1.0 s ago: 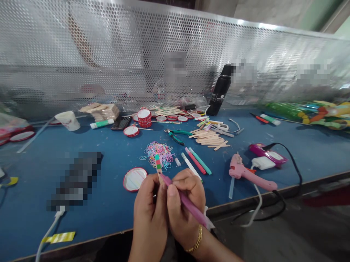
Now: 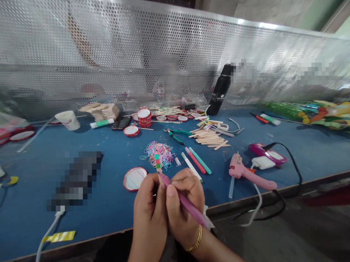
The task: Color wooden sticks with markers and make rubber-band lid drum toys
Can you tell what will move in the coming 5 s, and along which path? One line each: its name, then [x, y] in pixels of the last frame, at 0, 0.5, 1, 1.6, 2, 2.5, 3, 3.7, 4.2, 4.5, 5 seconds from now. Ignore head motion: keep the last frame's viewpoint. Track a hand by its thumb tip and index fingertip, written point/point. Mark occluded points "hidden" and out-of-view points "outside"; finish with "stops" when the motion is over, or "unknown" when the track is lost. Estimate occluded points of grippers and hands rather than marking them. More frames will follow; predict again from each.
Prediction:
pink-purple marker: [184, 200] [187, 193] [188, 198] [186, 198] [186, 198] [186, 199] [186, 199] [185, 197] stops
right hand: [171, 187]/[173, 191] [174, 183]/[173, 174] [176, 185]/[178, 189] stops

